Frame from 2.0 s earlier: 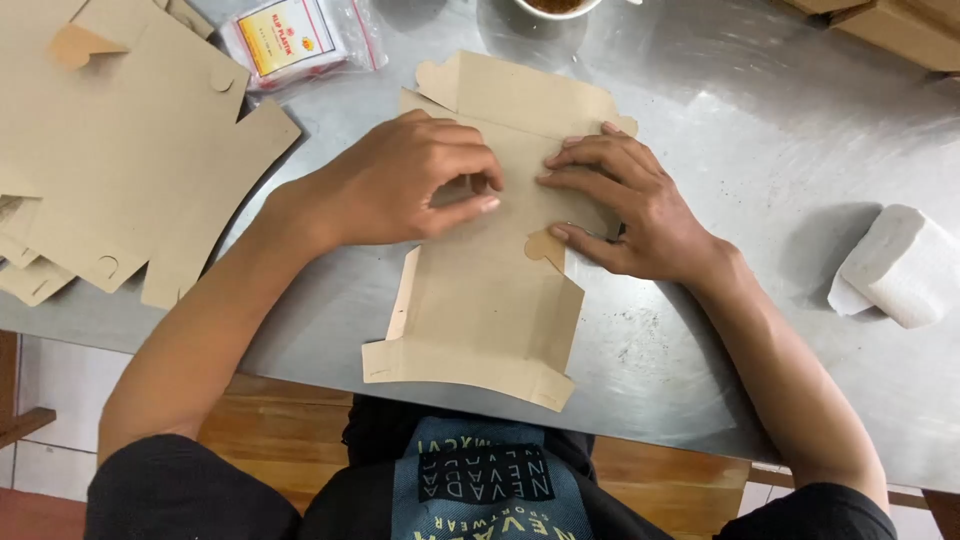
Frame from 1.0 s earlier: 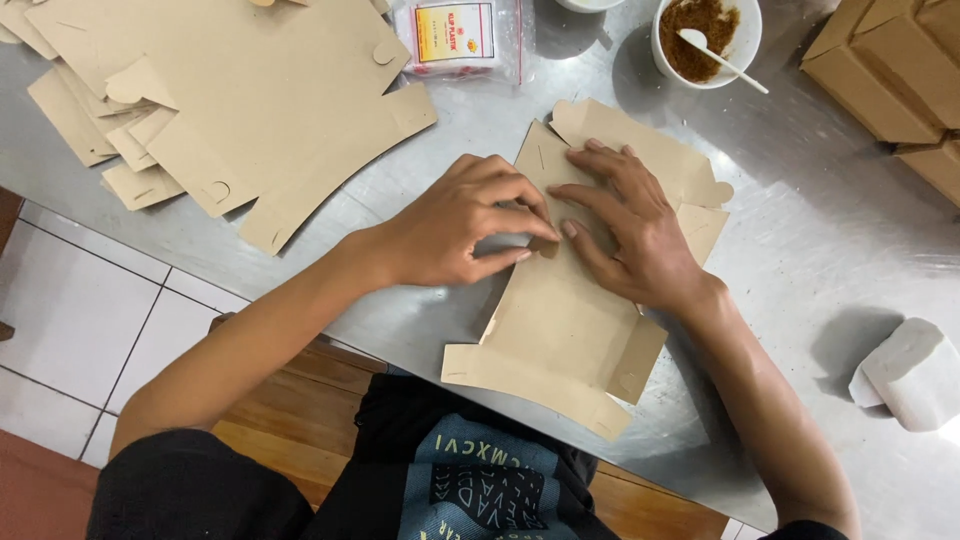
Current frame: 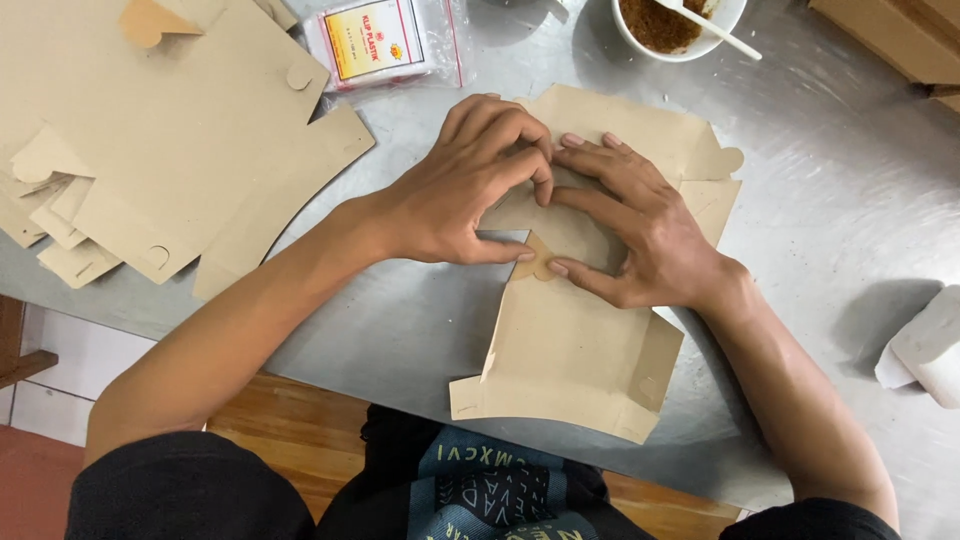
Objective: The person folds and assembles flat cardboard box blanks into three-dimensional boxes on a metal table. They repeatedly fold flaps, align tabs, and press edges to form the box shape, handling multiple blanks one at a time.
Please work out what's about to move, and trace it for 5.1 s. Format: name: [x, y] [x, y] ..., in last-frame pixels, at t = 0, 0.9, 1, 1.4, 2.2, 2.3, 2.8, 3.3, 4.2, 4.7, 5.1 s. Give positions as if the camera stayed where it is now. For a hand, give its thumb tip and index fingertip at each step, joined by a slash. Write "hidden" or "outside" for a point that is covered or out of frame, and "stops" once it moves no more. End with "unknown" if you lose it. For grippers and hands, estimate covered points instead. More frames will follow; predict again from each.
left hand: [538, 258]/[538, 199] [537, 265]/[559, 172] [532, 279]/[561, 172] [544, 250]/[562, 161] [543, 284]/[568, 165] [547, 246]/[567, 163] [532, 286]/[566, 168] [544, 241]/[566, 168] [539, 264]/[567, 168] [537, 257]/[567, 165] [527, 286]/[566, 168]

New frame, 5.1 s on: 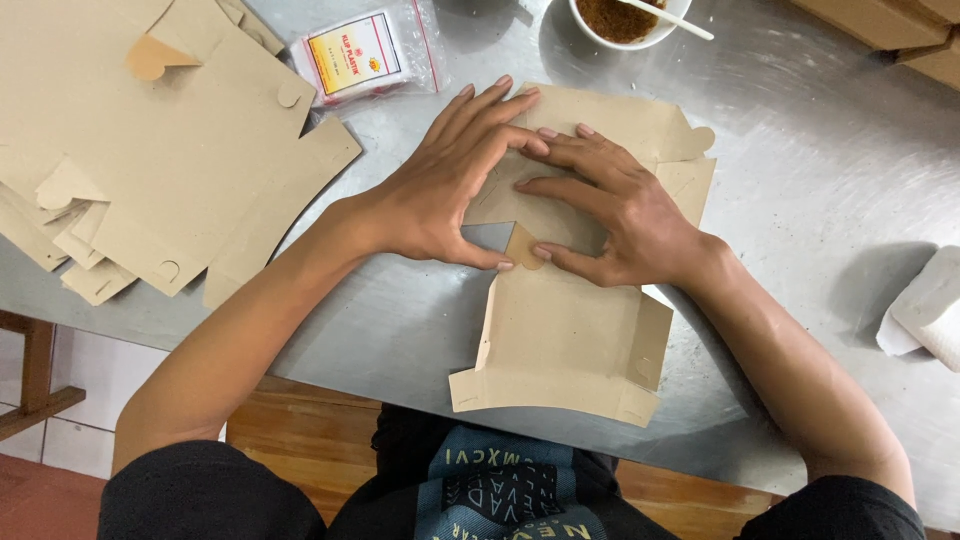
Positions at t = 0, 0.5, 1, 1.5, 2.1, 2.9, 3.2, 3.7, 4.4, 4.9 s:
brown cardboard box blank: [579, 252] [578, 250] [579, 251] [578, 249] [584, 267] [647, 328] [626, 226] [595, 263] [600, 248] [586, 246]
white plastic spoon: [667, 17] [667, 17] [667, 17] [667, 17] [667, 17] [667, 17] [667, 17] [667, 17] [667, 17] [667, 115]
left hand: [516, 271]/[541, 154] [516, 259]/[541, 154] [525, 228]/[540, 151] [513, 265]/[542, 155] [508, 269]/[553, 209] [541, 278]/[535, 282] [529, 240]/[521, 243] [525, 228]/[499, 218] [576, 287]/[575, 240] [568, 282]/[568, 240]
right hand: [535, 251]/[524, 188] [534, 251]/[523, 187] [534, 248]/[523, 187] [535, 248]/[523, 187] [658, 209]/[608, 189] [749, 298]/[761, 299] [717, 258]/[726, 240] [675, 282]/[692, 259] [708, 147]/[712, 122] [670, 125]/[682, 115]

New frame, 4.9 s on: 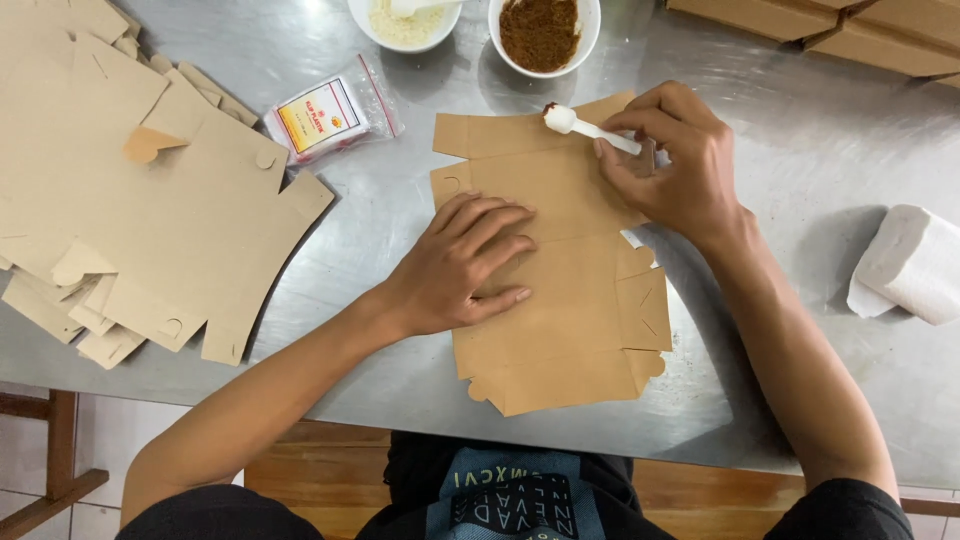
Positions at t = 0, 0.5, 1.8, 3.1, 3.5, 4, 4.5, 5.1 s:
white plastic spoon: [591, 131] [577, 33] [588, 35] stops
left hand: [532, 290]/[526, 252] [530, 293]/[526, 252] [534, 298]/[540, 241] [586, 337]/[587, 251] stops
right hand: [600, 138]/[606, 128] [633, 66]/[635, 27] [650, 276]/[655, 242] [614, 243]/[612, 181] [619, 231]/[617, 180] [612, 272]/[617, 182] [614, 258]/[615, 181] [621, 233]/[618, 183]

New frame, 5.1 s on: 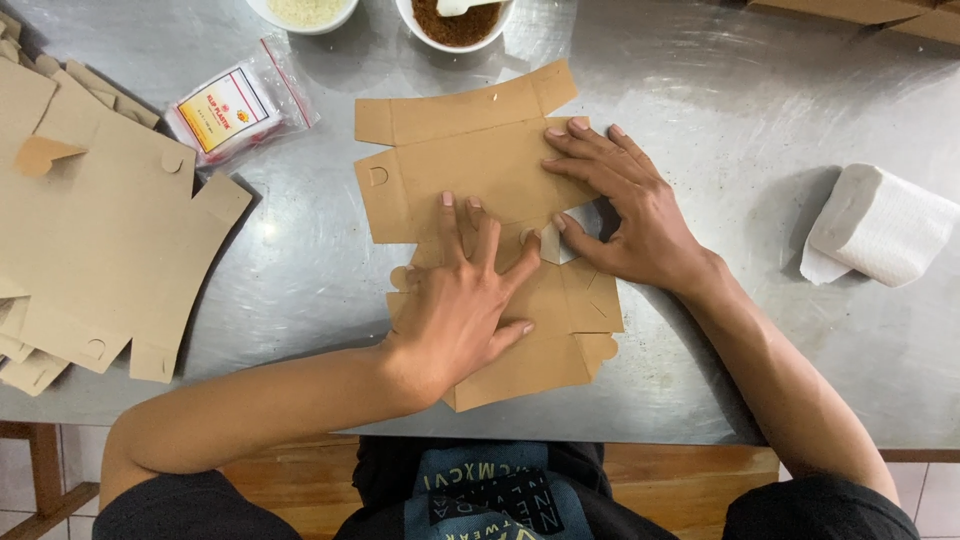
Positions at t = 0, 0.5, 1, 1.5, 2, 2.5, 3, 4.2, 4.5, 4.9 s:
brown cardboard box blank: [485, 239] [484, 238] [483, 238] [484, 238] [483, 239] [484, 240] [486, 246] [453, 238] [461, 238] [464, 238]
left hand: [533, 326]/[531, 235] [533, 328]/[529, 235] [533, 327]/[527, 237] [534, 328]/[528, 235] [534, 329]/[527, 237] [533, 327]/[529, 236] [478, 306]/[508, 222] [410, 276]/[411, 204] [429, 255]/[418, 198] [427, 259]/[421, 197]
right hand: [556, 216]/[547, 163] [548, 250]/[543, 164] [547, 242]/[543, 163] [554, 217]/[543, 164] [547, 247]/[541, 166] [553, 235]/[538, 167] [554, 219]/[542, 174] [426, 231]/[413, 223] [430, 237]/[413, 217] [434, 227]/[416, 208]

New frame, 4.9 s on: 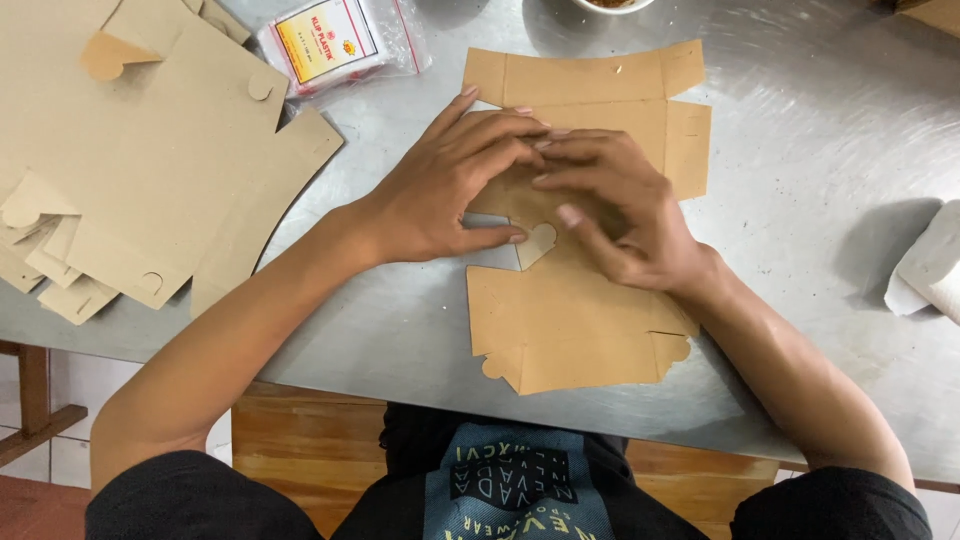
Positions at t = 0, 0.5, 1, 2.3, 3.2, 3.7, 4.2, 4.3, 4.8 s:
left hand: [533, 240]/[536, 172] [520, 249]/[551, 164] [523, 226]/[552, 144] [519, 230]/[555, 116] [531, 253]/[556, 123] [534, 271]/[560, 127] [514, 220]/[557, 127] [523, 228]/[557, 127] [529, 251]/[559, 129]
right hand: [559, 209]/[537, 185] [629, 150]/[610, 146] [542, 232]/[542, 200] [547, 220]/[545, 202] stops

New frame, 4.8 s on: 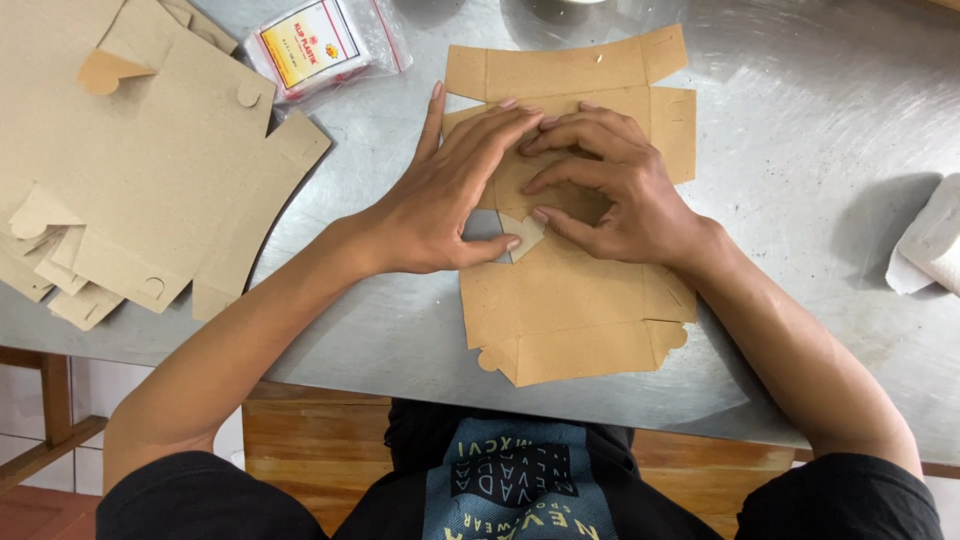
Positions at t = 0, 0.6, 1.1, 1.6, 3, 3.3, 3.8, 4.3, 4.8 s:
brown cardboard box blank: [573, 213] [573, 212] [573, 214] [573, 217] [595, 228] [570, 249] [560, 244] [552, 236] [560, 236]
left hand: [519, 243]/[540, 119] [522, 246]/[542, 119] [517, 236]/[543, 121] [525, 262]/[544, 119] [485, 229]/[411, 136] [504, 249]/[434, 150] [549, 262]/[561, 185] [578, 257]/[576, 187] [565, 248]/[572, 183]
right hand: [533, 210]/[529, 193] [532, 209]/[529, 192] [535, 208]/[529, 191] [537, 203]/[533, 196] [689, 224]/[716, 247] [648, 258]/[646, 241] [698, 231]/[668, 237] [686, 183]/[649, 176] [615, 211]/[639, 61]

